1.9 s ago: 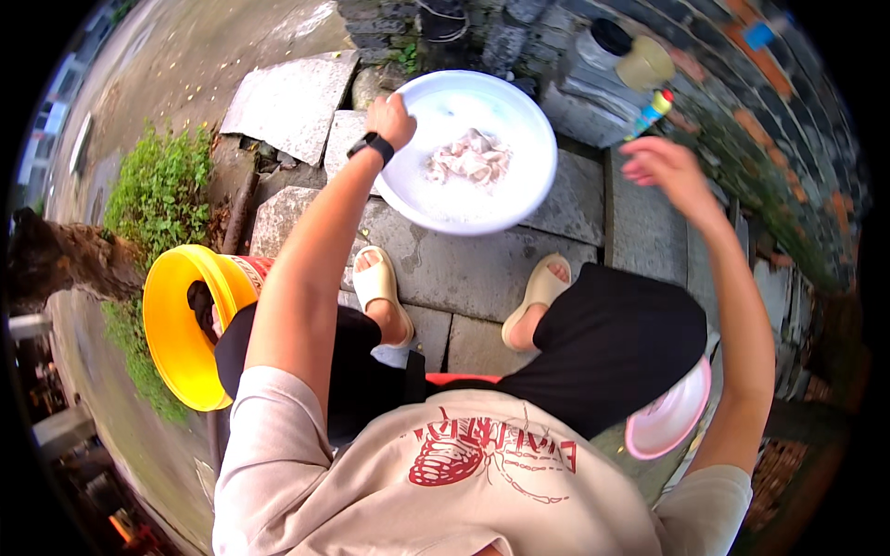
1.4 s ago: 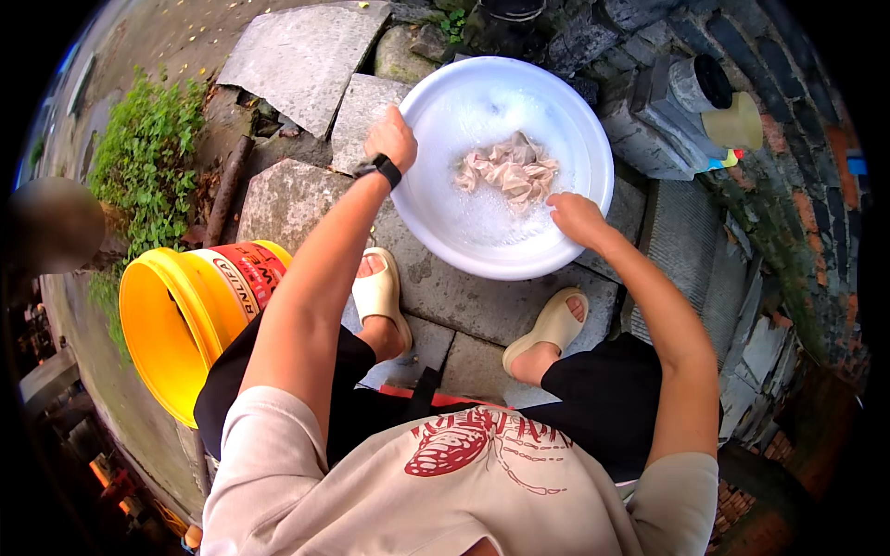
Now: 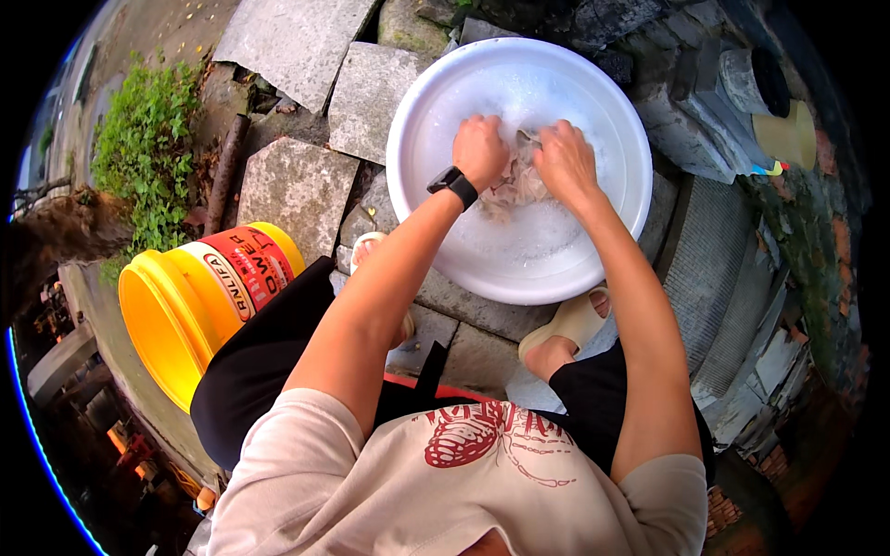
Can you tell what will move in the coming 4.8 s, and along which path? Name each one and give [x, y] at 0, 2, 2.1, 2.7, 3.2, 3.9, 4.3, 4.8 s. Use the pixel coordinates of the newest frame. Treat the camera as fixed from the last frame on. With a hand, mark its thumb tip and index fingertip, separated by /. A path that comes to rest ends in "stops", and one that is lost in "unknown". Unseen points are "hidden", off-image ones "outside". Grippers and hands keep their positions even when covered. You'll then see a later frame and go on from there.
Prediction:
pale pink patterned garment: [519, 175] [550, 158] stops
left hand: [497, 142]/[497, 120] [500, 63]/[494, 53] [498, 68]/[493, 62] [503, 82]/[503, 81] [504, 51]/[524, 56] [458, 7]/[463, 11] [468, 22]/[457, 19] [458, 8]/[456, 9]
right hand: [539, 153]/[540, 139] [485, 171]/[484, 152] [481, 167]/[484, 149] [448, 177]/[467, 152] [434, 178]/[432, 161] [453, 189]/[458, 160] [438, 172]/[445, 138] [438, 162]/[433, 147]

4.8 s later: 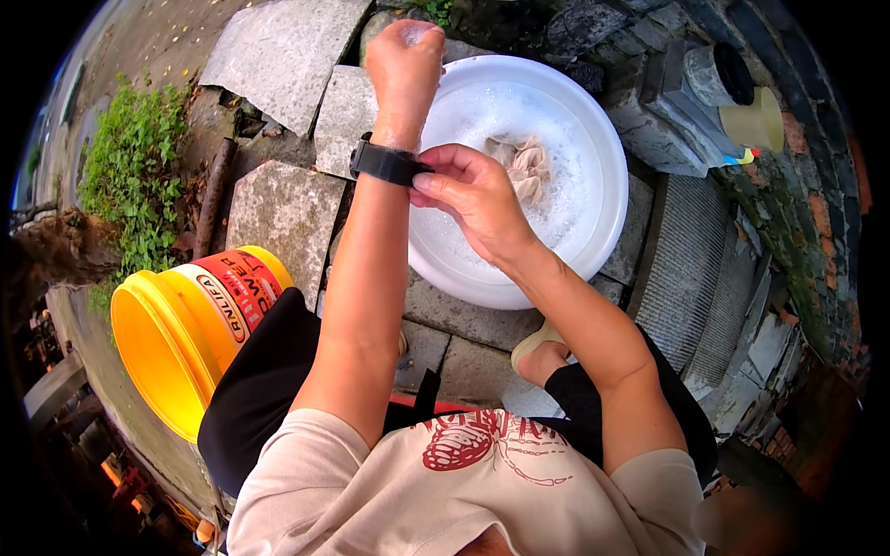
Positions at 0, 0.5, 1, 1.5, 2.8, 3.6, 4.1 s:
left hand: [435, 32]/[433, 34] [418, 19]/[439, 13] [345, 14]/outside [270, 22]/outside [469, 22]/[475, 13] [488, 79]/[475, 71] [479, 63]/[492, 63]
right hand: [424, 179]/[418, 165] [429, 194]/[428, 174] [414, 203]/[422, 178] [406, 222]/[417, 201] [448, 171]/[469, 169] [436, 197]/[435, 180] [433, 227]/[413, 169]

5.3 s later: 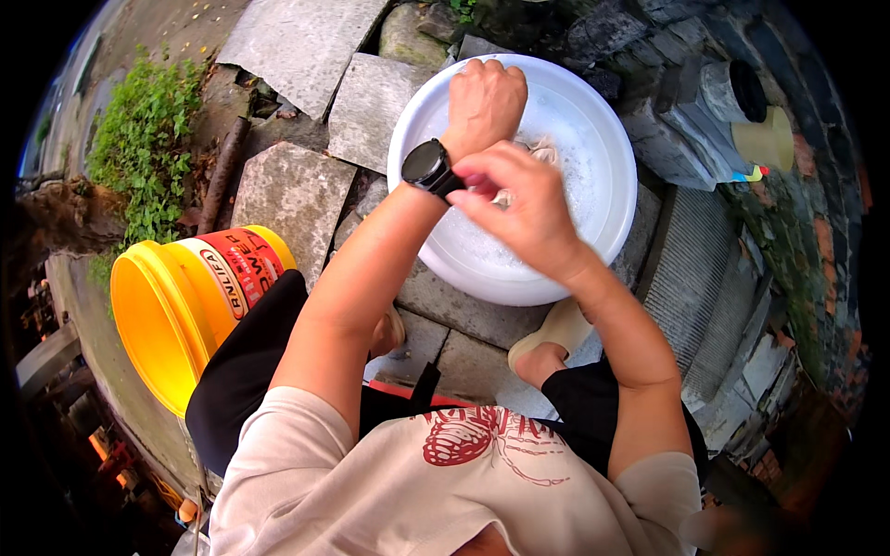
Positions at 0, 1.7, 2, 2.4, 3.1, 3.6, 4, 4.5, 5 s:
pale pink patterned garment: [535, 156] [507, 158] [502, 167] [513, 152] [508, 166] [489, 161] [527, 155] [486, 150] [504, 186]
left hand: [505, 92]/[502, 88] [500, 125]/[503, 129] [476, 121]/[495, 139] [505, 128]/[514, 125] [488, 134]/[502, 140] [466, 124]/[487, 137] [509, 127]/[501, 130] [478, 124]/[497, 128] [477, 129]/[497, 144]
right hand: [464, 196]/[471, 177] [516, 133]/[525, 121] [511, 141]/[521, 141] [518, 140]/[523, 134] [498, 149]/[505, 137] [475, 157]/[489, 135] [545, 142]/[553, 129] [475, 157]/[487, 139] [497, 156]/[511, 140]

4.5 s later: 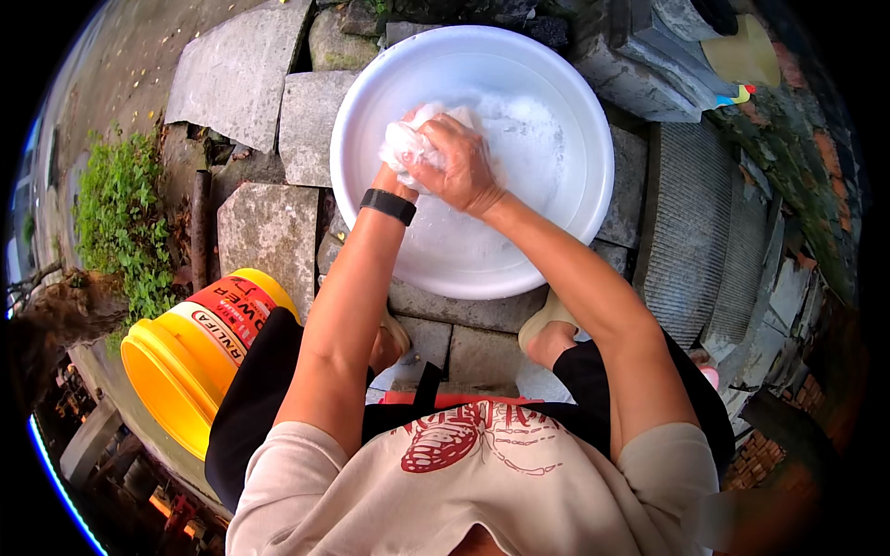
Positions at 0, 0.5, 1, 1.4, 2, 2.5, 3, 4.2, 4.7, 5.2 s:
pale pink patterned garment: [421, 146] [461, 173] [476, 157] [473, 211] [465, 196] [473, 188] [501, 160] [508, 175] [525, 184] [470, 192]
left hand: [423, 113]/[445, 112] [426, 118]/[454, 127] [472, 126]/[461, 129] [478, 193]/[473, 179] [474, 144]/[449, 120] [463, 97]/[469, 102] [479, 74]/[464, 68] [456, 229]/[458, 214] [453, 218]/[463, 211] [469, 228]/[463, 226]
right hand: [421, 152]/[430, 128] [456, 139]/[469, 118] [520, 137]/[528, 128] [515, 157]/[504, 145] [496, 169]/[499, 141] [570, 123]/[556, 111] [605, 112]/[583, 91] [347, 313]/[394, 261] [344, 294]/[368, 244] [477, 181]/[467, 164]

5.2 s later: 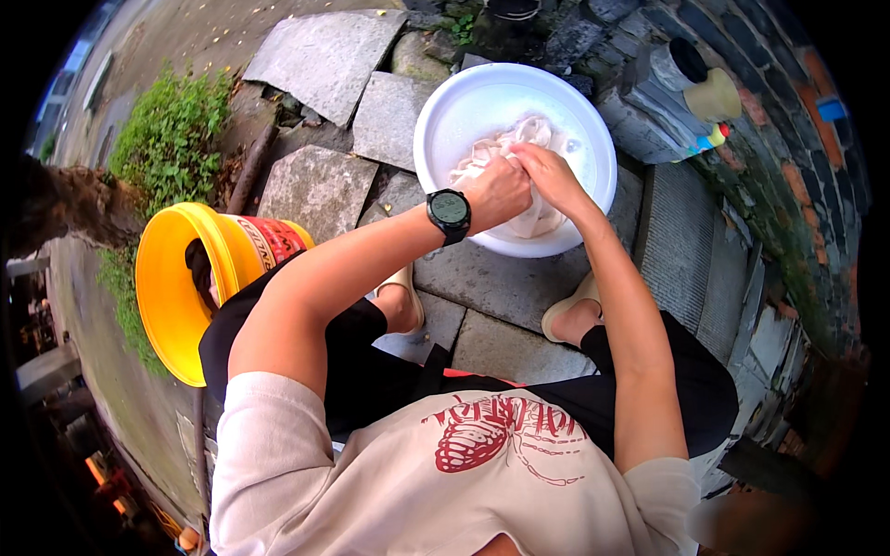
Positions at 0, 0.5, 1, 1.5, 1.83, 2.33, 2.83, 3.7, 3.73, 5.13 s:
pale pink patterned garment: [510, 170] [542, 176] [510, 165] [518, 142] [548, 132] [514, 136] [509, 145] [501, 146] [500, 145] [552, 128]
left hand: [505, 197]/[500, 197] [529, 173]/[530, 140] [502, 95]/[507, 105] [533, 72]/[527, 72] [497, 108]/[490, 92] [522, 74]/[532, 79] [531, 71]/[540, 87] [505, 59]/[522, 71] [510, 59]/[527, 72] [558, 141]/[570, 127]
right hand: [519, 158]/[510, 150] [563, 142]/[548, 137] [556, 158]/[562, 130] [592, 122]/[583, 110] [628, 84]/[615, 72] [557, 113]/[537, 140] [553, 120]/[533, 124] [532, 138]/[530, 129] [532, 141]/[529, 137] [647, 72]/[622, 43]

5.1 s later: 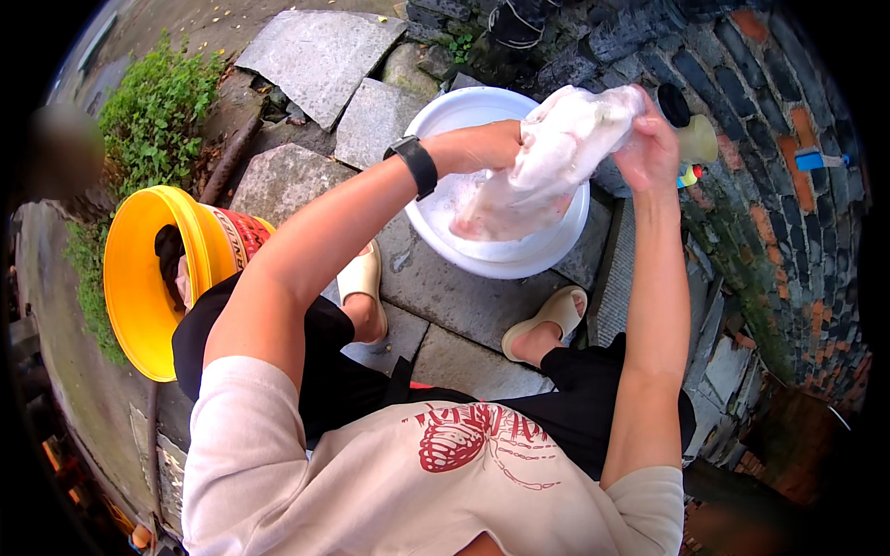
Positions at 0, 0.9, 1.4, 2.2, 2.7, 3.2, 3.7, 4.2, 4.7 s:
pale pink patterned garment: [542, 160] [517, 162] [552, 148] [560, 164] [531, 147] [513, 158] [522, 149] [522, 163] [509, 165]
left hand: [546, 173]/[558, 161] [553, 98]/[539, 90] [534, 133]/[509, 127] [570, 108]/[575, 107] [516, 78]/[515, 73] [525, 81]/[545, 86] [518, 54]/[547, 71] [509, 90]/[521, 85] [542, 103]/[554, 95]
right hand: [642, 120]/[624, 90] [598, 127]/[593, 123] [672, 108]/[661, 93] [607, 135]/[601, 125] [630, 142]/[618, 140] [567, 164]/[552, 144] [595, 135]/[591, 138] [572, 147]/[562, 132] [578, 170]/[590, 170]

